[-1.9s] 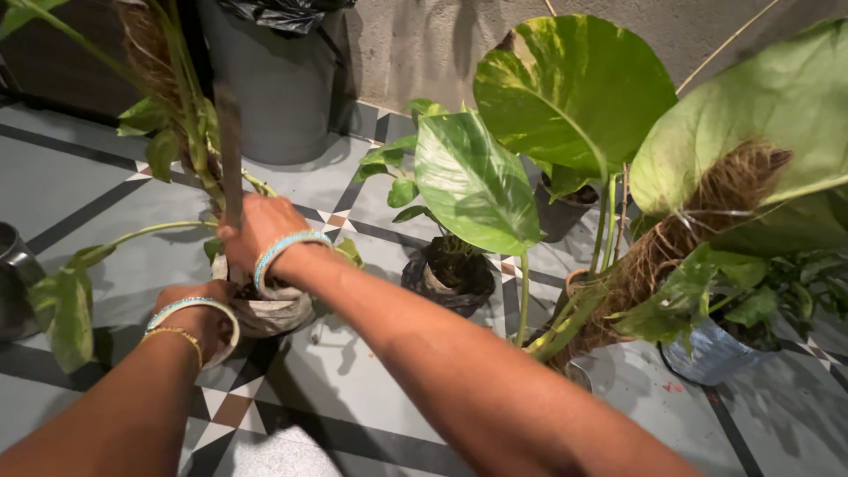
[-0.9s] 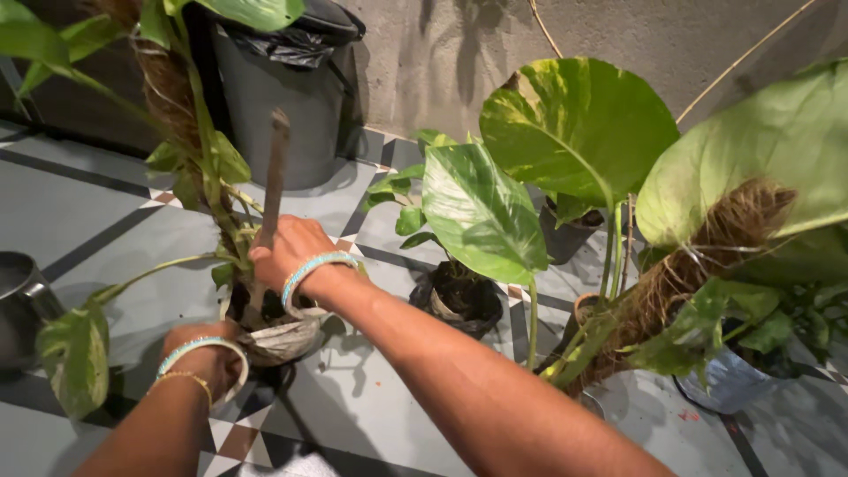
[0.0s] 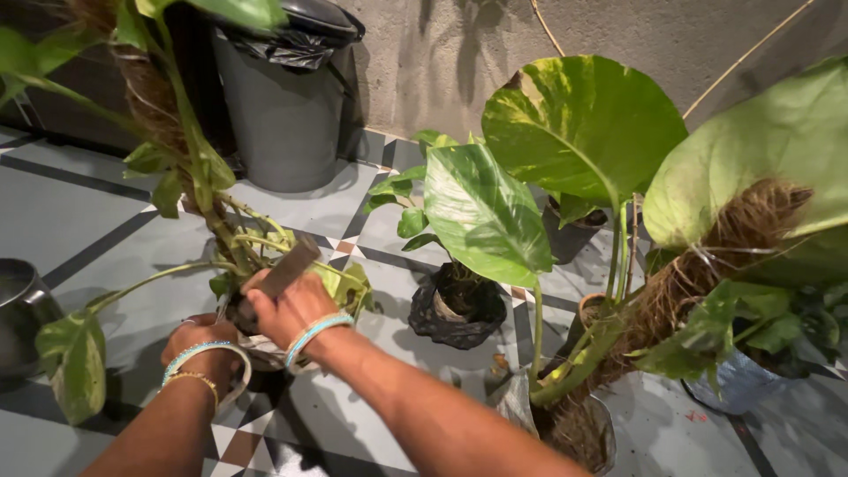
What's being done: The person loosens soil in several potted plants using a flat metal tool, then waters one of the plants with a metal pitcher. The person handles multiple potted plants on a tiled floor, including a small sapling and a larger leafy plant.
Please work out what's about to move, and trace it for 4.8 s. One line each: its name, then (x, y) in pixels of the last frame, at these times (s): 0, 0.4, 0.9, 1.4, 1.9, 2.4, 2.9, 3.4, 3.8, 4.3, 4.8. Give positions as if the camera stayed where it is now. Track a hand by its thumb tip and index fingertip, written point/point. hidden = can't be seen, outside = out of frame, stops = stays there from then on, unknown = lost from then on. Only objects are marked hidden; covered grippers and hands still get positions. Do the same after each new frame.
flat rusty metal strip tool: (274, 281) (263, 273) (287, 250) (276, 243) (276, 253) (292, 264) (288, 261) (287, 240) (284, 223) (295, 229) (288, 230)
left hand: (227, 318)/(224, 326) (232, 325)/(233, 319) (233, 323)/(235, 345) (227, 320)/(230, 314) (230, 322)/(232, 312) (227, 333)/(233, 312) (228, 326)/(232, 314) (235, 318)/(237, 322) (264, 325)/(232, 326) (285, 329)/(245, 312) (281, 336)/(235, 318)
right hand: (255, 297)/(252, 293) (255, 287)/(249, 281) (270, 270)/(263, 264) (268, 278)/(265, 275) (272, 285)/(262, 283) (275, 287)/(271, 284) (275, 278)/(265, 276) (276, 273)/(272, 271) (300, 262)/(303, 248) (282, 264)/(304, 261) (305, 277)/(311, 265)

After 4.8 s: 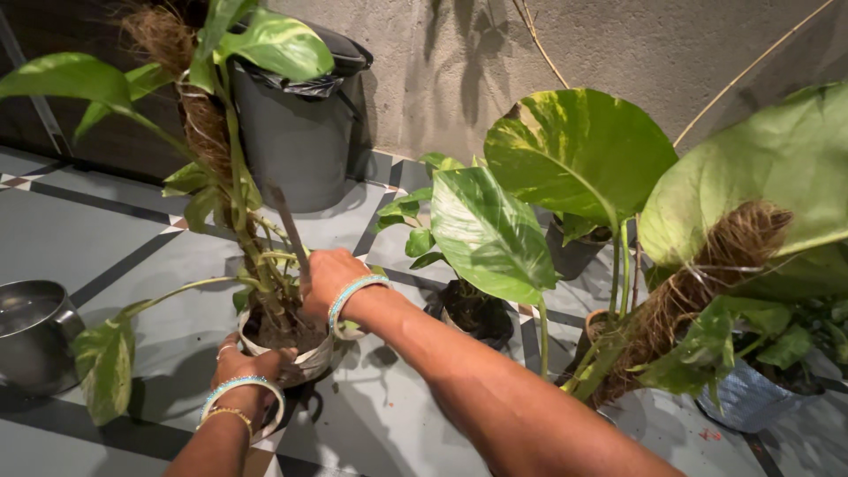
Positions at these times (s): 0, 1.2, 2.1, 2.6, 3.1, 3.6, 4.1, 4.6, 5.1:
flat rusty metal strip tool: (298, 252) (327, 271) (325, 255) (299, 248) (292, 304) (275, 266) (289, 256) (293, 270) (256, 279)
left hand: (291, 355)/(246, 338) (320, 358)/(248, 324) (319, 368)/(241, 327) (317, 372)/(261, 336) (296, 354)/(249, 344) (310, 365)/(257, 335) (305, 362)/(287, 338) (279, 333)/(248, 329) (268, 319)/(250, 325)
right hand: (314, 297)/(319, 285) (305, 288)/(303, 283) (318, 286)/(317, 281) (286, 291)/(290, 287) (278, 324)/(270, 313) (264, 293)/(259, 292) (286, 298)/(284, 294) (287, 316)/(289, 300) (256, 322)/(277, 292)

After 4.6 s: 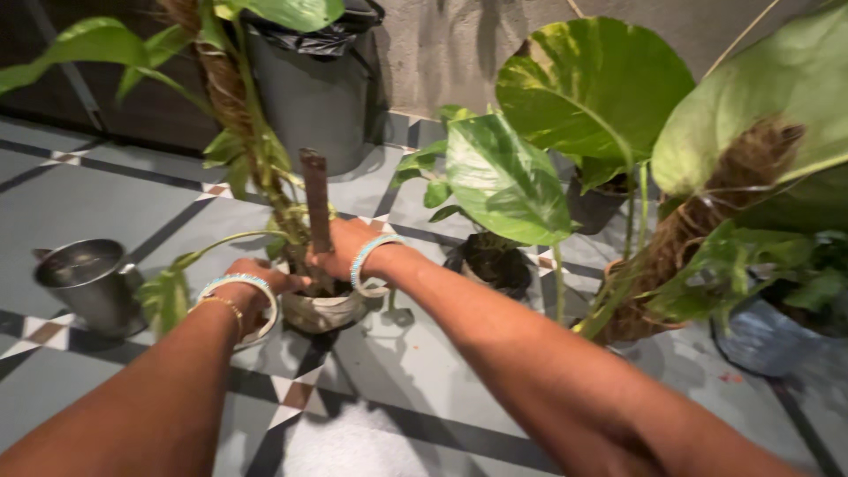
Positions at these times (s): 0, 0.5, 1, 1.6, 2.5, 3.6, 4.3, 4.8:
flat rusty metal strip tool: (319, 221) (286, 230) (311, 215) (302, 212) (286, 204) (276, 194) (270, 177) (251, 167)
left hand: (309, 281)/(281, 278) (299, 267)/(283, 273) (280, 269)/(277, 262) (293, 251)/(293, 248) (294, 260)/(268, 245) (300, 255)/(299, 258) (314, 251)/(313, 254) (300, 246)/(303, 242)
right hand: (316, 263)/(317, 249) (289, 268)/(306, 243) (306, 255)/(327, 236) (287, 247)/(316, 238) (287, 243)/(297, 233) (279, 244)/(293, 242) (277, 242)/(297, 214) (275, 222)/(285, 204)

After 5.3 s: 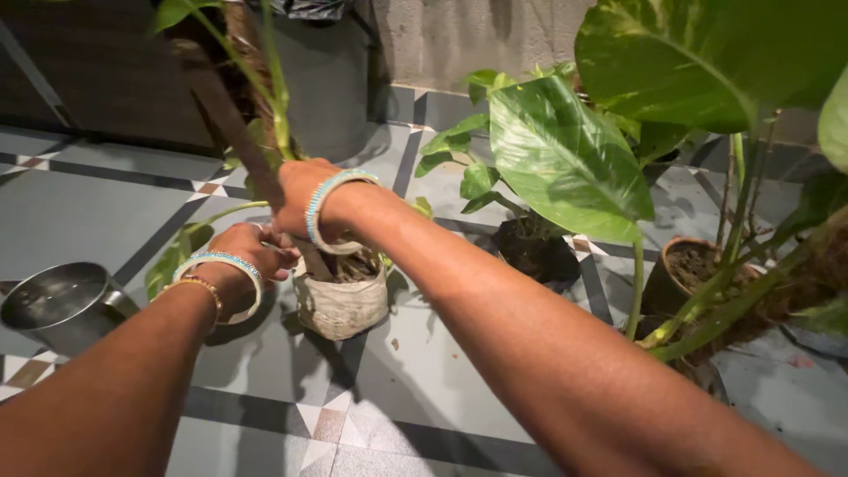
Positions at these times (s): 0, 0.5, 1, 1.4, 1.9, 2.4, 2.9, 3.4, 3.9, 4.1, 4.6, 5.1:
flat rusty metal strip tool: (258, 166) (301, 180) (320, 194) (333, 180) (359, 178) (352, 199) (322, 215) (317, 221) (344, 180) (334, 187) (323, 195) (318, 192)
left hand: (300, 254)/(294, 255) (305, 263)/(287, 241) (330, 302)/(283, 264) (338, 309)/(287, 269) (331, 312)/(279, 267) (336, 308)/(279, 264) (335, 309)/(279, 261) (333, 304)/(274, 256) (359, 317)/(353, 281) (388, 331)/(369, 286) (325, 319)/(317, 297) (357, 308)/(335, 300)
right hand: (284, 231)/(298, 213) (302, 224)/(308, 214) (307, 228)/(307, 212) (316, 217)/(322, 219) (350, 216)/(350, 209) (344, 242)/(368, 239) (319, 253)/(329, 240) (307, 262)/(317, 253) (349, 225)/(366, 214) (345, 229)/(361, 220) (343, 241)/(354, 226) (345, 247)/(352, 231)

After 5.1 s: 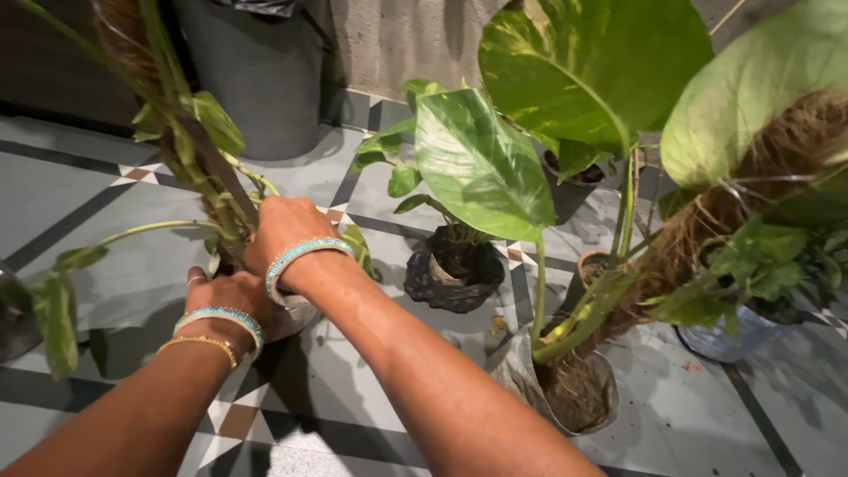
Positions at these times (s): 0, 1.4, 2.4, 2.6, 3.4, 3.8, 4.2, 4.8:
flat rusty metal strip tool: (235, 192) (235, 185) (156, 196) (134, 202) outside (25, 237) (37, 230) (41, 239)
steel pitcher: (13, 315) (13, 315) (13, 315) (13, 315) (13, 315) (13, 315) (13, 315) outside
left hand: (277, 311)/(257, 303) (260, 336)/(234, 302) (227, 286)/(209, 269) (207, 283)/(197, 272) (122, 314)/(97, 301) (118, 327)/(92, 318) outside outside
right hand: (261, 247)/(272, 233) (252, 237)/(269, 224) (193, 261)/(220, 232) (186, 268)/(202, 227) (73, 294)/(94, 253) (52, 283)/(91, 263) (47, 274)/(64, 257) (44, 277)/(73, 265)

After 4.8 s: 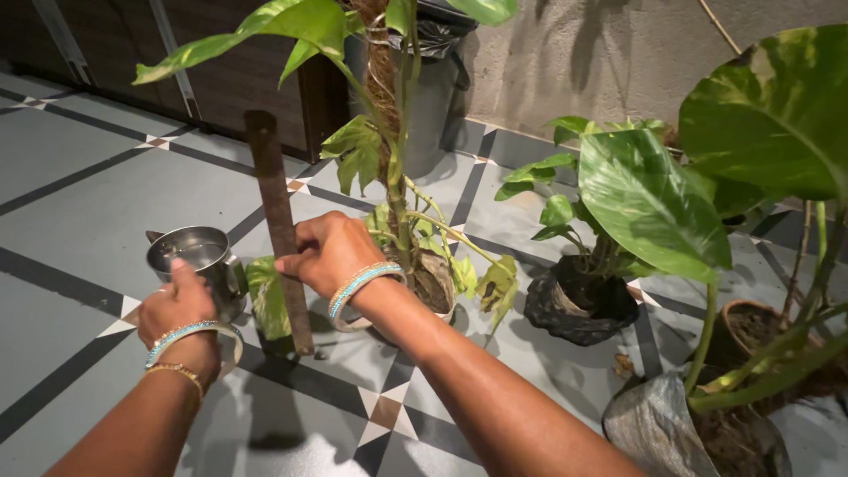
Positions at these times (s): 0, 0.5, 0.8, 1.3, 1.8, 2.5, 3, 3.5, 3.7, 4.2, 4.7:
flat rusty metal strip tool: (281, 236) (281, 250) (283, 252) (273, 251) (272, 253) (290, 238) (345, 246) (400, 263) (397, 301) (396, 463) (426, 439)
steel pitcher: (195, 270) (197, 269) (200, 269) (209, 289) (218, 308) (186, 361) (226, 349) (277, 340) (284, 346) (283, 351) (301, 365)
left hand: (181, 262)/(202, 290) (215, 254)/(236, 283) (178, 255)/(225, 277) (203, 291)/(201, 315) (169, 304)/(191, 321) (78, 324)/(124, 356) (101, 288)/(151, 338) (170, 274)/(206, 327) (179, 270)/(210, 327) (188, 282)/(208, 333) (215, 294)/(235, 329)
right hand: (280, 266)/(295, 259) (280, 281)/(297, 273) (285, 283)/(294, 275) (277, 280)/(287, 272) (274, 284)/(282, 274) (284, 263)/(295, 251) (340, 258)/(354, 240) (403, 279)/(403, 265) (420, 328)/(395, 305) (428, 442)/(412, 434) (429, 433)/(436, 425)

